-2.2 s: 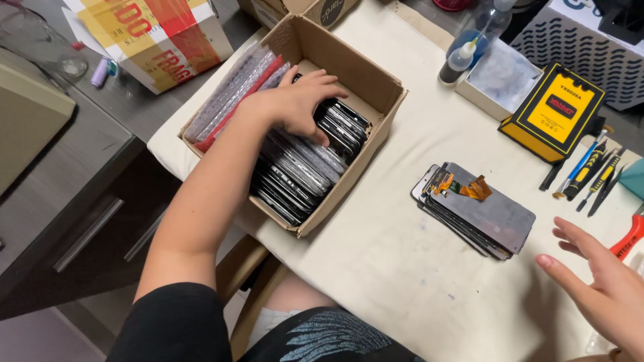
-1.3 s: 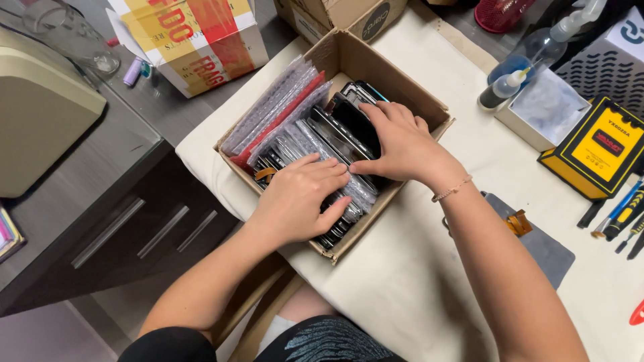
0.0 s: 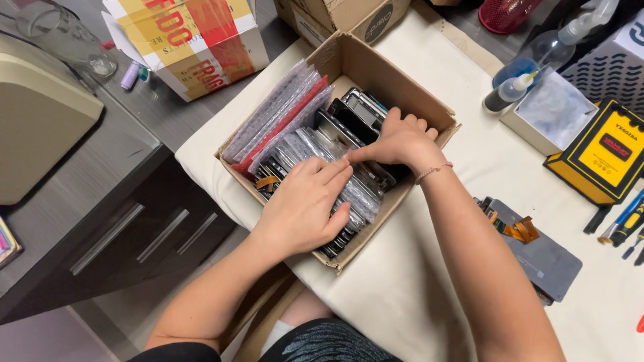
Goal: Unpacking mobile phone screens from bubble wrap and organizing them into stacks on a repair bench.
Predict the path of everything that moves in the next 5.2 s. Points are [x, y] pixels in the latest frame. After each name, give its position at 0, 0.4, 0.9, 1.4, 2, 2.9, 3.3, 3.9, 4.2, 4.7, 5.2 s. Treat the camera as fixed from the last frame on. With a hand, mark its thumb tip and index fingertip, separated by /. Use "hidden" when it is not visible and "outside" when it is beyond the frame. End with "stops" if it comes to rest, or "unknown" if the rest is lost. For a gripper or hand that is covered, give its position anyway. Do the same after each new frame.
stack of phone screens with folded orange cable: [527, 247] [527, 247] [527, 247] [527, 247] [527, 247] [527, 247] [527, 247] [531, 248] [519, 253] [525, 267] [531, 261]
stack of phone screens with straight orange cable: [360, 126] [358, 123] [360, 127] [360, 127] [355, 126] [405, 103] [585, 148] outside outside [546, 205] [544, 209]
left hand: [351, 205]/[352, 171] [348, 206]/[350, 172] [347, 206]/[351, 173] [346, 207]/[350, 174] [346, 208]/[351, 177] [344, 204]/[343, 181] [348, 199]/[352, 167] [508, 286]/[554, 211] [498, 269]/[520, 239] [498, 275]/[575, 259] [526, 288]/[557, 255]
right hand: [344, 161]/[399, 112] [340, 159]/[395, 116] [340, 155]/[391, 130] [340, 157]/[392, 125] [352, 158]/[370, 126] [391, 106]/[405, 87] [626, 147]/[611, 138] outside outside [546, 216]/[531, 176] [552, 217]/[534, 175]

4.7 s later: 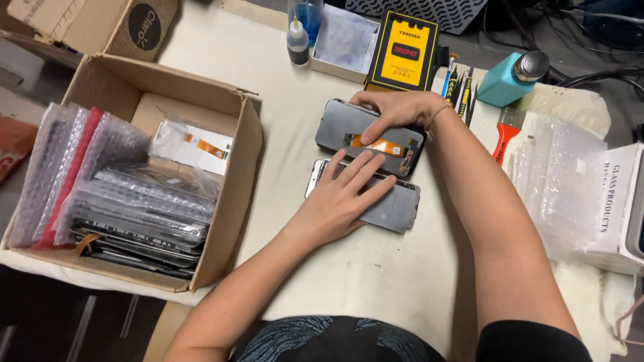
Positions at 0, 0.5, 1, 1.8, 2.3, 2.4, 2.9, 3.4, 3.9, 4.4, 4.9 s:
silver-backed phone screen with orange cable: [191, 147] [191, 147] [191, 147] [191, 147] [191, 147] [191, 147] [191, 147] [219, 155] [386, 212] [390, 223] [396, 229]
clear plastic sleeve: [191, 147] [191, 147] [191, 147] [191, 147] [191, 147] [191, 147] [191, 147] [218, 151] [413, 184] [418, 206] [396, 228]
left hand: [360, 217]/[394, 177] [377, 219]/[386, 179] [352, 192]/[326, 124] [300, 171]/[309, 148] [301, 160]/[295, 141] [302, 164]/[298, 144] [322, 262]/[305, 221] [162, 129]/[171, 133] [417, 221]/[376, 204] [395, 228]/[399, 204] [383, 247]/[389, 235]
right hand: [361, 151]/[348, 119] [365, 151]/[346, 118] [423, 113]/[425, 100] [446, 179]/[435, 163] [360, 225]/[424, 167] [360, 219]/[424, 164] [358, 224]/[410, 167] [371, 229]/[418, 198] [357, 218]/[428, 116] [400, 225]/[404, 219] [416, 234]/[418, 227]

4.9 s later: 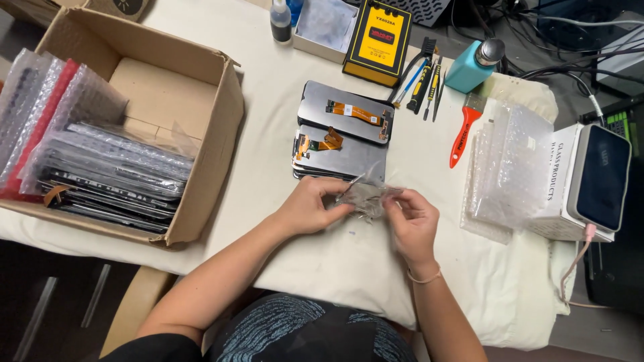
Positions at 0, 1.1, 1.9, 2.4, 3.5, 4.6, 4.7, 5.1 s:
silver-backed phone screen with orange cable: [367, 196] [398, 175] [488, 179] [368, 133] [358, 127] [351, 124] [353, 126] [354, 130]
clear plastic sleeve: [367, 196] [394, 179] [352, 202] hidden [391, 163] stops
left hand: [354, 207]/[360, 196] [342, 185]/[345, 178] [296, 217]/[293, 206] [329, 94]/[404, 101] [333, 74]/[392, 104] [328, 73]/[380, 105] [329, 78]/[377, 103] [331, 87]/[368, 111]
right hand: [385, 198]/[388, 191] [428, 173]/[439, 168] [525, 186]/[525, 177] [370, 176]/[358, 166] [359, 184]/[387, 174] [373, 175]/[367, 180] [364, 185]/[362, 182] [360, 183]/[357, 190]

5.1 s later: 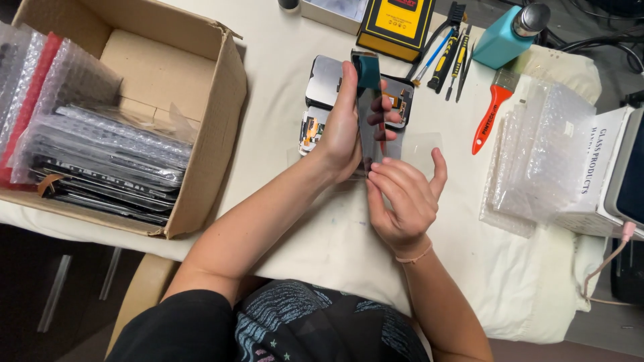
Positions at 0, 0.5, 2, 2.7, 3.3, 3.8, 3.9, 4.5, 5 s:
silver-backed phone screen with orange cable: [369, 113] [373, 111] [351, 139] stops
clear plastic sleeve: [411, 149] [411, 149] [411, 149] [537, 259] [545, 174] [531, 169] stops
silver-backed phone screen with wide orange cable: hidden hidden hidden hidden hidden hidden hidden [171, 142] [123, 117]
clear plastic sleeve: hidden hidden hidden hidden hidden hidden hidden [163, 140] [95, 115]
left hand: [344, 61]/[386, 90] [353, 65]/[392, 90] [300, 180]/[283, 175] [507, 106]/[488, 90] [271, 281]/[254, 190] [113, 43]/[120, 40] [98, 68]/[97, 49] [154, 139]/[156, 135] [101, 94]/[104, 102]
right hand: [373, 173]/[370, 180] [377, 172]/[374, 180] [404, 165]/[421, 167] [535, 252]/[540, 251] [571, 218]/[586, 210] [453, 203]/[507, 186] [420, 188]/[451, 163] [305, 184]/[303, 186] [328, 152]/[318, 154]

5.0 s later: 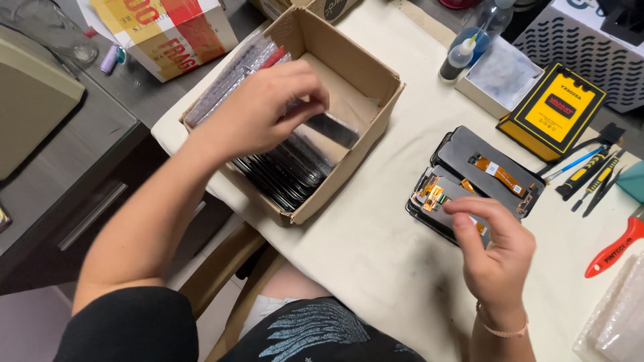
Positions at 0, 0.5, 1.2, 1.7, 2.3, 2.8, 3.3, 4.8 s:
silver-backed phone screen with wide orange cable: [324, 125] [481, 248] [512, 286] [494, 290] outside [522, 261] [475, 207] [476, 211]
clear plastic sleeve: [324, 121] [492, 244] [532, 283] [506, 289] [462, 298] [440, 331] [440, 331] outside
left hand: [321, 105]/[319, 111] [451, 254]/[493, 223] [491, 276]/[508, 273] [462, 279]/[471, 282] [404, 295]/[420, 281] [460, 172]/[488, 190] [430, 196]/[422, 186] [426, 257]/[427, 249]
right hand: [462, 213]/[449, 211] [516, 258]/[533, 262] [516, 298]/[563, 292] [538, 317]/[574, 300] outside [553, 322]/[563, 330] [522, 228]/[520, 232] outside

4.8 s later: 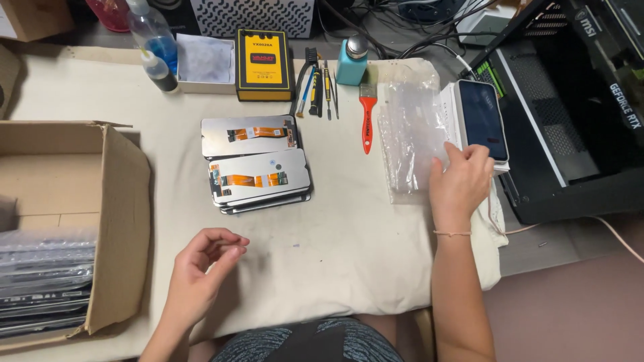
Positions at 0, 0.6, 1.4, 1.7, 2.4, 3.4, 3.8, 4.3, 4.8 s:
clear plastic sleeve: [415, 141] [391, 134] stops
dark phone screen with white end: hidden [59, 258] [203, 202] [247, 151] [239, 159] [272, 155] [272, 155] [306, 146] [307, 147]
bubble wrap sleeve: hidden [59, 258] [204, 201] [250, 150] [244, 158] [226, 170] [225, 176] [228, 169] [237, 163]
left hand: [237, 249]/[237, 242] [24, 252]/[32, 229] [141, 195]/[143, 197] [221, 123]/[220, 131] [253, 176]/[228, 110] [246, 193]/[253, 113] [249, 192]/[265, 120] [228, 193]/[227, 104] [278, 209]/[244, 117]
right hand: [439, 163]/[447, 145] [264, 202]/[260, 176] [273, 179]/[277, 166] [296, 147]/[305, 127] [286, 150]/[294, 126] [321, 131]/[324, 148] [321, 129]/[318, 116] [345, 130]/[352, 102] [343, 133]/[358, 113]

